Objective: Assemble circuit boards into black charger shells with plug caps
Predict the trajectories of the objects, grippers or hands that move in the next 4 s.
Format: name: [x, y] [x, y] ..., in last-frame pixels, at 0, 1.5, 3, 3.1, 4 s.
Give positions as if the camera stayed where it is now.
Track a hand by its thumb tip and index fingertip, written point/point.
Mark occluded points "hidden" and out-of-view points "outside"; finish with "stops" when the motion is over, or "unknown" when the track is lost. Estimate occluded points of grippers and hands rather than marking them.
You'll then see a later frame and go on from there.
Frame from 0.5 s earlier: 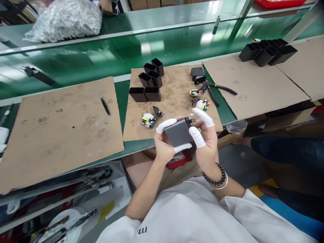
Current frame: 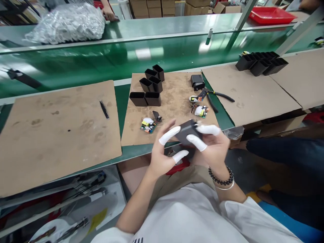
black charger with plug cap: [188, 132] [175, 132] [160, 63] stops
black charger shell: [153, 99] [153, 99] [153, 99] [153, 99] [161, 100]
circuit board with plug cap: hidden [220, 52] [200, 58] [196, 54] [188, 80]
left hand: [188, 151]/[178, 129] [152, 122]/[170, 127] [180, 134]/[180, 128] [181, 133]/[182, 128] [152, 101]/[165, 96]
right hand: [188, 136]/[196, 131] [173, 144]/[164, 127] [196, 58]/[198, 48] [192, 59]/[191, 49] [188, 89]/[179, 89]

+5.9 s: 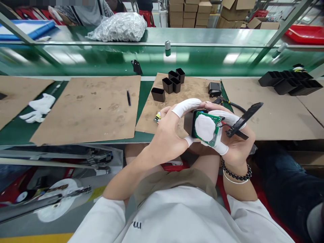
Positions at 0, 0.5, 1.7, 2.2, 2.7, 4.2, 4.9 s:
black charger shell: [190, 124] [187, 124] [183, 124] [182, 124] [189, 125] [182, 119] [184, 122]
circuit board with plug cap: hidden hidden [203, 126] [199, 127] [194, 128] hidden hidden
left hand: [202, 135]/[201, 103] [201, 135]/[200, 101] [195, 134]/[199, 100] [194, 134]/[197, 103] [199, 135]/[191, 106] [173, 135]/[168, 119] [184, 141]/[174, 122]

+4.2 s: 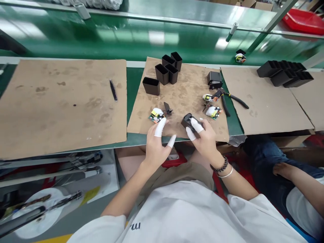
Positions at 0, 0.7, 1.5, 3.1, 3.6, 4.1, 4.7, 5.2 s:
black charger shell: [190, 124] [191, 126] [187, 137] [150, 35] stops
black charger shell: [151, 86] [151, 86] [151, 86] [151, 86] [153, 86] [176, 121] [186, 136] [183, 135]
circuit board with plug cap: [240, 57] [240, 57] [240, 57] [192, 54] [188, 101] [213, 112] [207, 147] [201, 142]
left hand: [172, 136]/[167, 119] [185, 142]/[175, 122] [205, 146]/[187, 120] [148, 121]/[140, 108] [162, 92]/[147, 80] [181, 128]/[178, 107] [184, 143]/[198, 121] [186, 143]/[195, 121]
right hand: [193, 128]/[192, 120] [190, 126]/[193, 121] [199, 128]/[186, 130] [181, 40]/[184, 43] [190, 108]/[186, 96] [211, 119]/[209, 104] [211, 150]/[212, 135] [203, 149]/[206, 129]

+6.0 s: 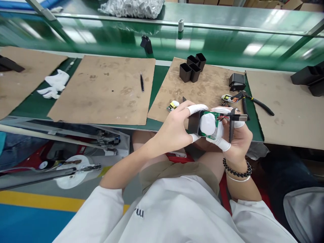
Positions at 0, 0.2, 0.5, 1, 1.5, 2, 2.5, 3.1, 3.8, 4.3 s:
black charger shell: [194, 123] [195, 124] [195, 124] [198, 126] [198, 126] [199, 126] [197, 128] [195, 125] [204, 118] [200, 114]
circuit board with plug cap: [209, 125] [209, 126] [209, 127] [212, 130] [210, 128] [213, 129] [212, 130] [201, 124] hidden hidden
left hand: [197, 130]/[209, 110] [199, 131]/[211, 111] [199, 132]/[212, 111] [196, 132]/[214, 114] [198, 131]/[213, 113] [203, 135]/[214, 114] [201, 135]/[212, 114] [195, 130]/[201, 113] [201, 124]/[202, 109] [177, 127]/[179, 113]
right hand: [206, 138]/[220, 113] [206, 142]/[220, 115] [207, 143]/[220, 117] [212, 141]/[222, 119] [211, 139]/[220, 117] [211, 144]/[223, 118] [210, 143]/[220, 118] [208, 136]/[217, 121] [204, 122]/[205, 115] [201, 121]/[202, 115]

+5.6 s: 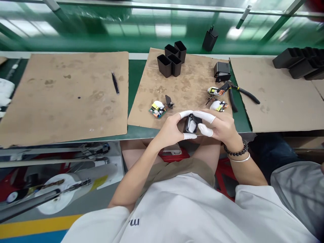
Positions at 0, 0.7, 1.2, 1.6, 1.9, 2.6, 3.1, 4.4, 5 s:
black charger shell: [191, 125] [195, 120] [195, 127] [190, 127] [187, 127] [189, 125] [196, 121] [173, 132] [158, 65]
left hand: [196, 135]/[195, 112] [200, 130]/[192, 115] [194, 138]/[193, 115] [195, 137]/[193, 115] [194, 136]/[193, 115] [188, 134]/[193, 116] [169, 135]/[165, 119] [168, 128]/[170, 116] [151, 116]/[153, 109]
right hand: [196, 125]/[190, 113] [203, 116]/[192, 110] [202, 127]/[193, 117] [195, 134]/[191, 123] [195, 135]/[187, 130] [189, 132]/[192, 123] [193, 124]/[196, 121] [180, 138]/[184, 121] [171, 75]/[174, 61]

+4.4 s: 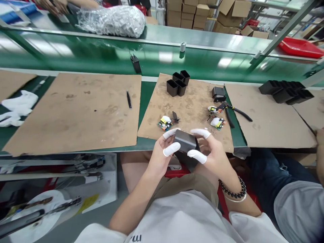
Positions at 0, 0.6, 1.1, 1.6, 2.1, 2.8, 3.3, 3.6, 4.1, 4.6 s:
black charger shell: [185, 142] [175, 92] [180, 63] stops
black charger shell: [185, 76] [185, 76] [185, 76] [189, 86] [197, 155] [197, 143] [198, 146] [198, 147] [197, 150] [198, 152]
circuit board with plug cap: [217, 123] [217, 123] [217, 123] [217, 123] [217, 123] [225, 129] [222, 149] [217, 152] [216, 153] [216, 156]
left hand: [178, 140]/[177, 130] [162, 129]/[162, 123] [160, 128]/[159, 120] [165, 132]/[153, 115] [201, 168]/[198, 143] [205, 155]/[195, 132] [213, 159]/[200, 131] [213, 160]/[203, 131] [211, 162]/[204, 132] [208, 164]/[206, 135]
right hand: [188, 149]/[191, 134] [181, 98]/[184, 88] [194, 69]/[193, 50] [197, 86]/[184, 84] [225, 129]/[223, 122] [230, 133]/[221, 127] [232, 151]/[219, 137] [230, 149]/[217, 139] [229, 150]/[215, 142] [233, 159]/[219, 148]

